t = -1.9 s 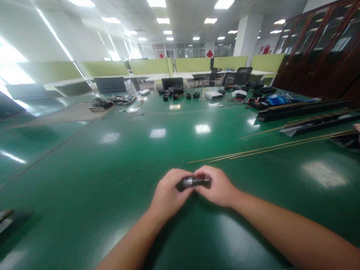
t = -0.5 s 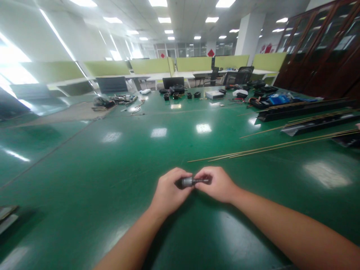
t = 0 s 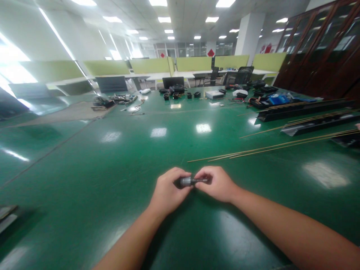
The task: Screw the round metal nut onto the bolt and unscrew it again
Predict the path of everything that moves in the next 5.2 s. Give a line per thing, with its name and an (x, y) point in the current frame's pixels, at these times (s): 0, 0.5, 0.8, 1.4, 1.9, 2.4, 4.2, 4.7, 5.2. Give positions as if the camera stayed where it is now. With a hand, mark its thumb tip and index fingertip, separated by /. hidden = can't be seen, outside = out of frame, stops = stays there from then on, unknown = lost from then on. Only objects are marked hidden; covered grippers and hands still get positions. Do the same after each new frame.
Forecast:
dark bolt with round metal nut: (190, 181) (188, 180) (187, 179) (185, 177) (184, 177) (183, 175) hidden hidden outside
left hand: (191, 184)/(192, 178) (190, 183)/(191, 177) (189, 182)/(190, 176) (186, 181)/(187, 174) (184, 180)/(186, 173) (184, 179)/(184, 172) unknown
right hand: (198, 185)/(195, 182) (196, 183)/(196, 181) (197, 182)/(196, 180) (198, 180)/(197, 178) (199, 180)/(198, 178) (199, 179)/(199, 177) (195, 175)/(202, 184) (194, 177)/(200, 184) (193, 183)/(197, 184)

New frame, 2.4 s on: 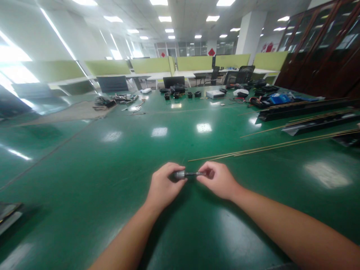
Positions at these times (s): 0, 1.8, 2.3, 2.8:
dark bolt with round metal nut: (184, 174) hidden hidden (13, 265)
right hand: (199, 178)/(199, 176) (196, 173)/(202, 183) (195, 176)/(200, 183) (193, 182)/(198, 183)

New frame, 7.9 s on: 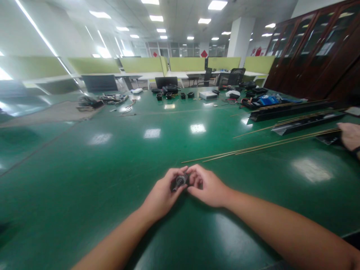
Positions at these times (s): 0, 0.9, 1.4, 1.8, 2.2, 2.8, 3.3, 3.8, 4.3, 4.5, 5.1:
left hand: (184, 186)/(185, 176) (185, 185)/(187, 174) (185, 185)/(185, 175) (184, 186)/(184, 175) (185, 186)/(185, 177) (185, 186)/(187, 176) (185, 187)/(183, 181) stops
right hand: (189, 190)/(186, 176) (189, 192)/(185, 176) (190, 192)/(186, 176) (190, 191)/(185, 175) (190, 191)/(186, 174) (190, 187)/(188, 176) (192, 187)/(187, 180) (191, 188)/(187, 183) (190, 188)/(188, 185) stops

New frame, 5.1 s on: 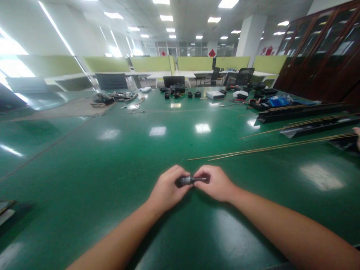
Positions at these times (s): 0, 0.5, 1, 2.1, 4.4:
dark bolt with round metal nut: (190, 180) (189, 180) (188, 179) (186, 177) outside
left hand: (190, 183)/(188, 180) (189, 182)/(188, 179) (188, 182)/(188, 178) (186, 180)/(186, 174) (140, 217)/(143, 200)
right hand: (197, 183)/(195, 181) (198, 183)/(195, 181) (196, 183)/(196, 180) (198, 179)/(199, 178) (189, 202)/(193, 199)

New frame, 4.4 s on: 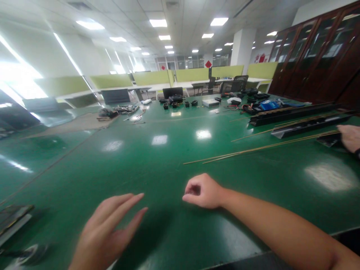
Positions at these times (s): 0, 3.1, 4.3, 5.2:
dark bolt with round metal nut: (28, 254) (122, 191) (183, 178) (183, 176)
left hand: (140, 213)/(142, 197) (131, 193)/(125, 187) (189, 187)/(190, 177) (190, 186)/(188, 178)
right hand: (183, 200)/(187, 198) (184, 200)/(186, 200) (188, 176)/(194, 186) (188, 178)/(192, 185)

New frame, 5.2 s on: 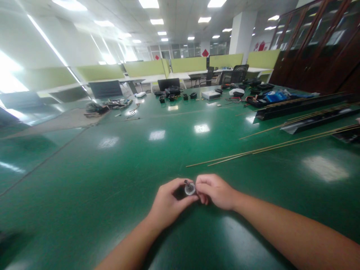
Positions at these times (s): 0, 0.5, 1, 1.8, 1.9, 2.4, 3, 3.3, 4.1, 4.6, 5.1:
right hand: (195, 187)/(199, 194) (195, 189)/(198, 194) (194, 199)/(195, 193) (196, 198)/(193, 181) (195, 198)/(193, 182) (196, 197)/(194, 183) (196, 199)/(193, 184) (195, 200)/(191, 184) (195, 199)/(191, 184) (197, 196)/(193, 185) (197, 196)/(194, 191)

